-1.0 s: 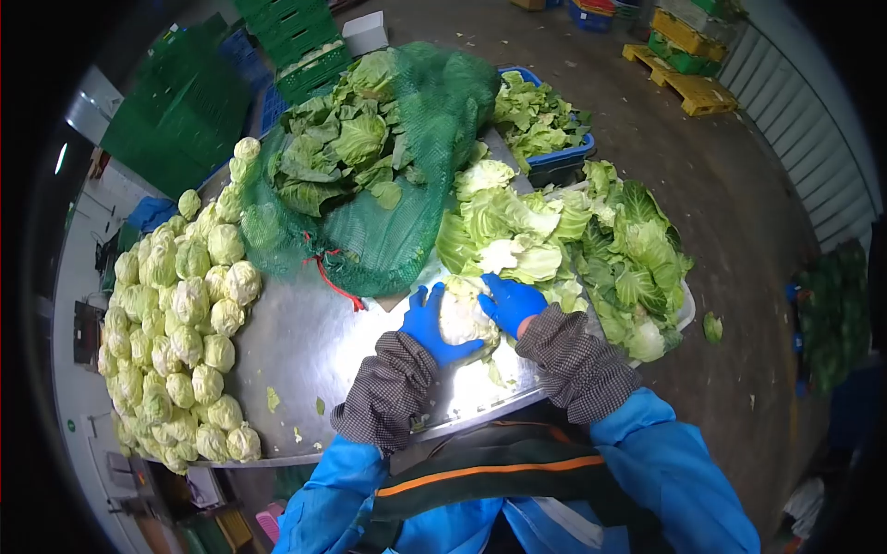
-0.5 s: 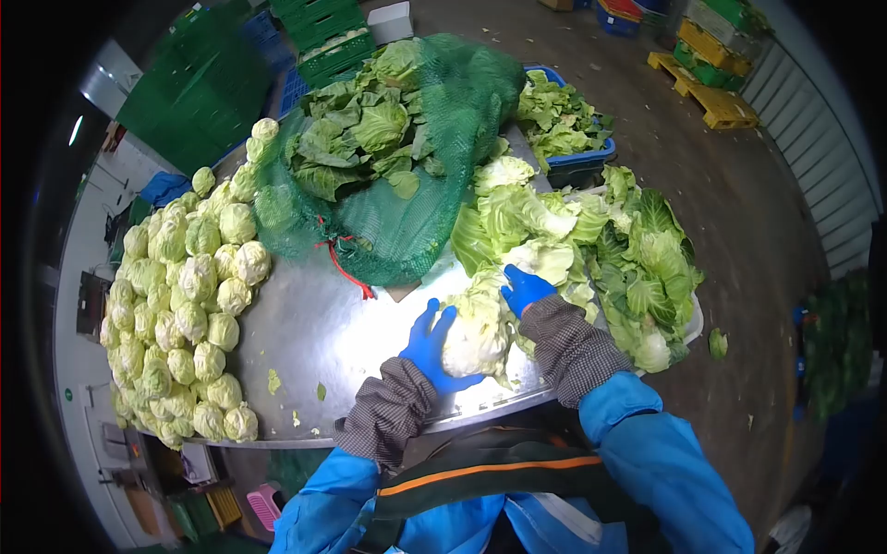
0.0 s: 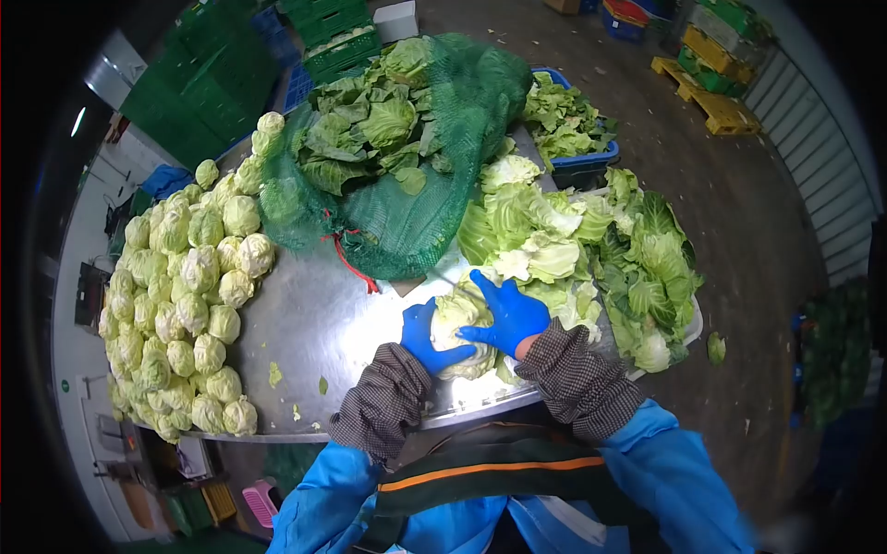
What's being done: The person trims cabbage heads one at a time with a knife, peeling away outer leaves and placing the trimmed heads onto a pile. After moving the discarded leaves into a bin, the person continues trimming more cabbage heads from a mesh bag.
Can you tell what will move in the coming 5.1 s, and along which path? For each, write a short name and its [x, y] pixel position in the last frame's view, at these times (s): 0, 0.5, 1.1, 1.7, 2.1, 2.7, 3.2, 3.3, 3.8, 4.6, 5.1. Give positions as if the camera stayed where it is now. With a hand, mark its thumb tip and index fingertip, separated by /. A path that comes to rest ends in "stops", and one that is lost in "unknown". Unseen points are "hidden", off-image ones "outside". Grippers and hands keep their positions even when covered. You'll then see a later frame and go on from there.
pale cabbage head: [462, 332] [457, 340] [461, 336] [441, 345] [446, 334] [481, 321] [481, 326] [478, 328] [450, 356] [470, 371] [442, 327]
small knife: hidden hidden hidden hidden hidden [533, 321] [512, 307] hidden hidden hidden hidden
crinkled yellowish cabbage leaf: hidden hidden hidden [492, 286] [489, 263] stops
left hand: [468, 356]/[432, 302] [462, 375]/[439, 310] [468, 374]/[436, 305] [412, 318]/[418, 319] [443, 343]/[416, 304] [499, 343]/[459, 292] [494, 339]/[451, 293] [487, 344]/[449, 296] [448, 372]/[423, 336] [474, 399]/[448, 330] [388, 314]/[448, 305]
right hand: [466, 334]/[479, 274] [483, 316]/[485, 279] [467, 306]/[479, 283] [477, 305]/[504, 265] [469, 325]/[478, 308] [527, 341]/[527, 333] [518, 327]/[523, 321] [507, 322]/[518, 308] [506, 313]/[515, 301] [506, 317]/[519, 286] [505, 330]/[516, 292]

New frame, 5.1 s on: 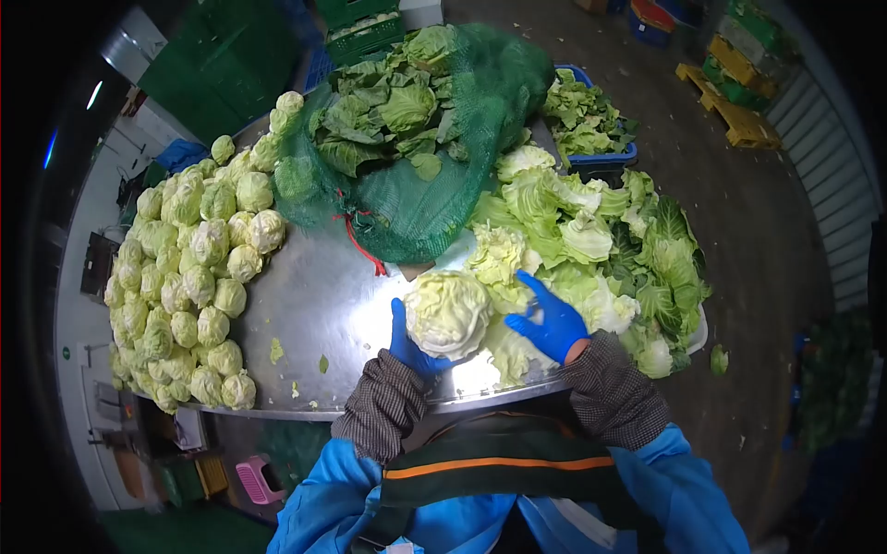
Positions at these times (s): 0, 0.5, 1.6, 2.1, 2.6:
pale cabbage head: [446, 313] [454, 310] [470, 308] [439, 325] [440, 322]
small knife: hidden [478, 271] hidden hidden [461, 306]
left hand: [393, 296]/[454, 291] [466, 339]/[427, 288] [481, 341]/[446, 275] [451, 339]/[429, 293] [451, 332]/[428, 282]
right hand: [509, 321]/[523, 283] [482, 286]/[484, 296] [495, 281]/[514, 262] [511, 286]/[524, 272] [484, 317]/[494, 311]

